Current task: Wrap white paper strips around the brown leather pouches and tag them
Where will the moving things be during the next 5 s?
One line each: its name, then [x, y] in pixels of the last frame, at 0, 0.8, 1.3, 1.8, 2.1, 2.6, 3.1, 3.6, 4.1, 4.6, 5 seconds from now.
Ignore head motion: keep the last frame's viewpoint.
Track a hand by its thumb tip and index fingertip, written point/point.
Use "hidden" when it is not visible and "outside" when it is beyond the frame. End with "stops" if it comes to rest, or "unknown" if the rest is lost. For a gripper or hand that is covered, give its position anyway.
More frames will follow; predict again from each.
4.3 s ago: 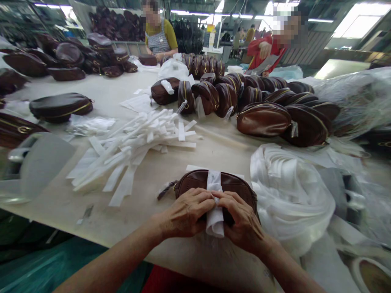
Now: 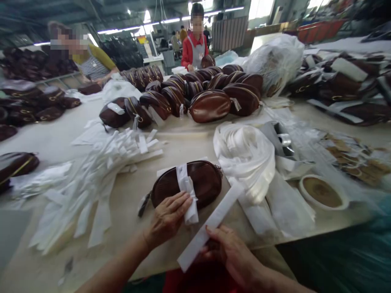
folded white paper wrap: [188, 192] [187, 192] [185, 192] [185, 191] [185, 191] [185, 191] [183, 191] [184, 186] stops
flat white paper strip: [211, 226] [199, 205] [198, 205] [195, 208] stops
right hand: [205, 226]/[202, 233] [191, 214]/[189, 220] [197, 210]/[197, 213] [193, 238]/[190, 241] [192, 229]/[192, 225] [213, 236]/[201, 230] [198, 205]/[188, 197] [191, 209]/[186, 198] [192, 206]/[187, 197] [197, 206]/[188, 199] [196, 206]/[187, 198]

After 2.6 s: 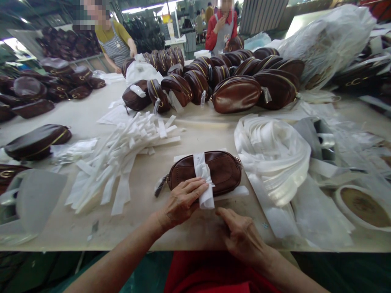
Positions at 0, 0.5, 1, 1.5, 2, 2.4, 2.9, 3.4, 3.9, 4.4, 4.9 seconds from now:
right hand: [227, 228]/[215, 220] [219, 196]/[209, 186] [208, 198]/[204, 187] [210, 196]/[205, 186] [213, 196]/[205, 188] [213, 197]/[205, 187] [233, 212]/[214, 205] [220, 223]/[212, 224] [221, 224]/[211, 230] stops

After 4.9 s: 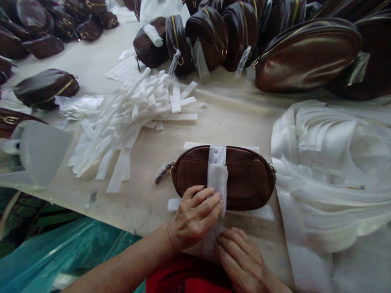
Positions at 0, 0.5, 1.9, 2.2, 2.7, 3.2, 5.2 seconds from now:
brown leather pouch: [224, 178] [223, 179] [217, 174] [217, 174] [218, 175] [218, 177] [214, 179]
folded white paper wrap: [217, 189] [216, 198] [215, 174] [215, 174] [215, 174] [216, 175] [213, 180]
left hand: [215, 212]/[224, 206] [215, 213]/[224, 205] [205, 208]/[215, 205] [205, 207]/[213, 200] [212, 216]/[222, 205] [211, 215]/[220, 206] [210, 214]/[220, 205]
right hand: [228, 254]/[213, 253] [230, 262]/[214, 266] [225, 191]/[214, 191] [223, 189]/[215, 190] [219, 187]/[217, 194] [216, 183]/[218, 191] [255, 240]/[267, 255]

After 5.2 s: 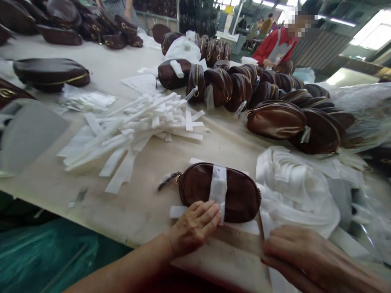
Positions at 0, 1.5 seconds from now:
right hand: [255, 242]/[262, 255] [228, 204]/[215, 200]

